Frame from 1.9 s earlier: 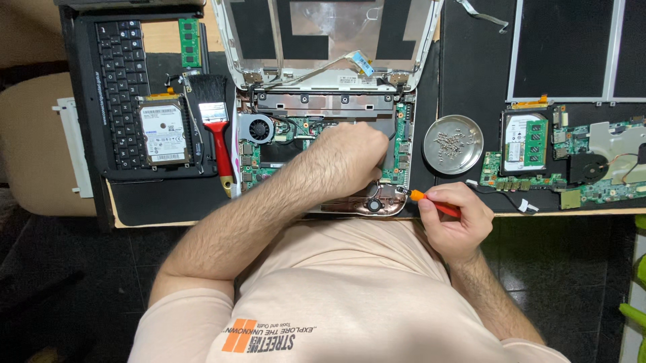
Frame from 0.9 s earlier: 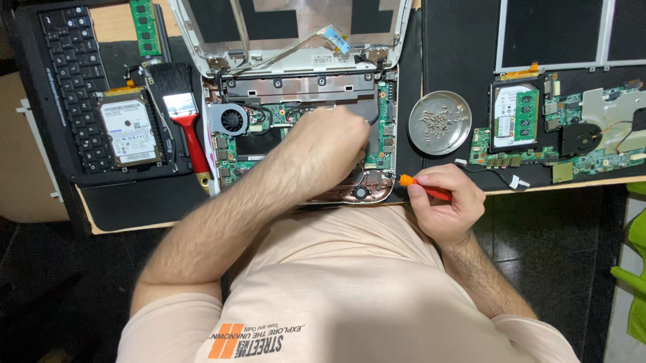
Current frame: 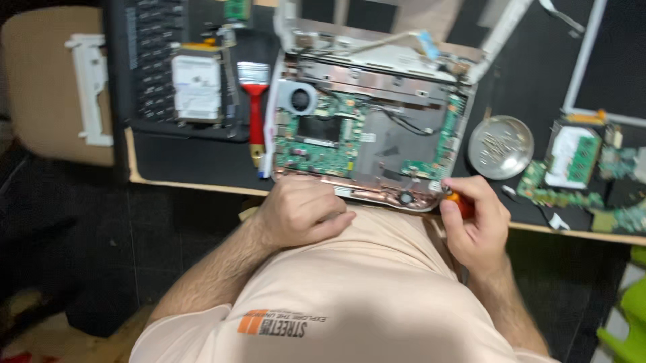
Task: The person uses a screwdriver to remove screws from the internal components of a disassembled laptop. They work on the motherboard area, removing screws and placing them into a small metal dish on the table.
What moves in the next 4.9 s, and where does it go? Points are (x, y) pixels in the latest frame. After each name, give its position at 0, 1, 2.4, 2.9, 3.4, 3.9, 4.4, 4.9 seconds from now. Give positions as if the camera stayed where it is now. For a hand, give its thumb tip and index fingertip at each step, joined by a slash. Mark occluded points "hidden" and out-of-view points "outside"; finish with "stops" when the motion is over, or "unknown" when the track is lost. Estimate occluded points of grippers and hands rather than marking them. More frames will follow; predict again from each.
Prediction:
orange and red screwdriver: (457, 200) (424, 191) (492, 192) (466, 199) (443, 195) (442, 193) (440, 194) (434, 192)
left hand: (353, 214)/(344, 213) (242, 120)/(241, 124) (358, 199)/(367, 194) (361, 203)/(360, 199) (353, 204)/(352, 199) stops
right hand: (447, 197)/(446, 181) (418, 188)/(415, 174) (451, 188)/(479, 175) (447, 189)/(443, 183) (435, 187)/(430, 180) (434, 188)/(430, 181) stops

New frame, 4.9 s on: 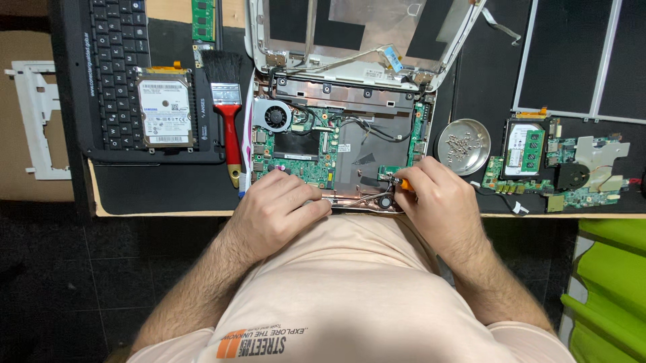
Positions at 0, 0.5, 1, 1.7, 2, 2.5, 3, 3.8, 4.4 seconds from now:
orange and red screwdriver: (405, 185) (403, 187) (415, 169) (425, 198) stops
left hand: (330, 211)/(326, 207) (332, 210)/(327, 207) (325, 202)/(323, 200) (315, 186)/(310, 182) (316, 186)/(308, 186) (320, 187)/(309, 190) (313, 181)/(306, 187) (322, 179)/(311, 175) (317, 184)/(309, 167)
right hand: (406, 184)/(402, 179) (406, 184)/(405, 183) (410, 179)/(414, 171) (403, 190)/(404, 187) (401, 190)/(405, 192) (402, 186)/(406, 189) stops

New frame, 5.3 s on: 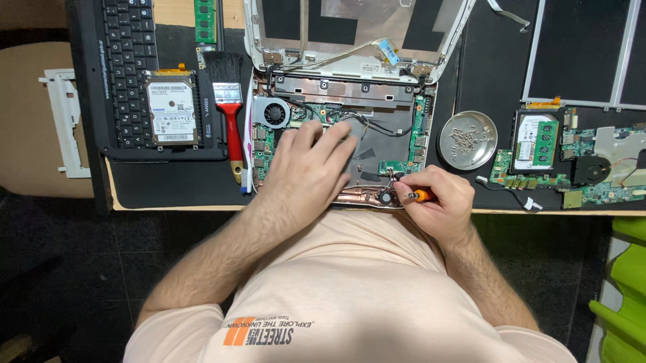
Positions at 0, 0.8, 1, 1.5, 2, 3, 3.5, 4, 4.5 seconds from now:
orange and red screwdriver: (421, 196) (385, 146) (388, 142) (389, 138) (394, 134) (394, 134) (395, 138) (391, 153) (390, 163)
left hand: (345, 174)/(353, 139) (325, 149)/(316, 119) (346, 154)/(343, 127) (353, 151)/(345, 118) (351, 155)/(342, 132) (361, 151)/(358, 119) (359, 168)/(352, 133) (337, 151)/(324, 117) (342, 146)/(328, 115)
right hand: (398, 179)/(401, 181) (381, 140)/(373, 122) (383, 142)/(379, 126) (379, 129)/(388, 126) (385, 127)/(397, 117) (380, 127)/(394, 118) (381, 125)/(389, 121) (383, 139)/(363, 126) (372, 149)/(364, 141)

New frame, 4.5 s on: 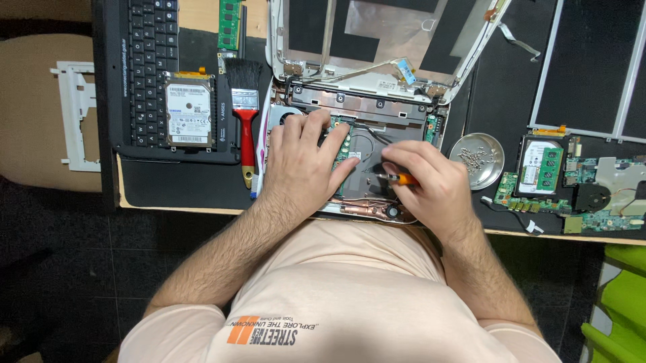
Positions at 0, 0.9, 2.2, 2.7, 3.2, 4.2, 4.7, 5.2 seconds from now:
orange and red screwdriver: (403, 178) (425, 201) (417, 209) (430, 229) (431, 227) (534, 191) (517, 178) (509, 173)
left hand: (356, 159)/(346, 128) (265, 175)/(261, 180) (281, 175)/(281, 172) (308, 206)/(299, 209) (307, 208)/(299, 209) (404, 185)/(429, 150) stops
right hand: (386, 164)/(380, 156) (413, 179)/(409, 182) (395, 190)/(397, 190) (407, 218)/(413, 214) (405, 217)/(413, 213) (520, 187)/(553, 188) (507, 174)/(540, 178) (499, 170)/(526, 173)

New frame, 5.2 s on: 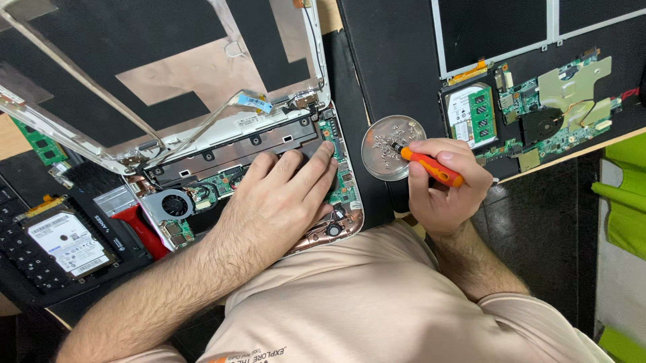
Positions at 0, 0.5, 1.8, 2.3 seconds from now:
orange and red screwdriver: (427, 164) (446, 166) (458, 160) (454, 158)
left hand: (331, 206)/(331, 163) (328, 203)/(328, 165) (379, 147)/(365, 151) (366, 135)/(364, 149)
right hand: (417, 161)/(444, 162) (437, 161)/(472, 156) (451, 157)/(479, 140) (446, 160)/(478, 142)

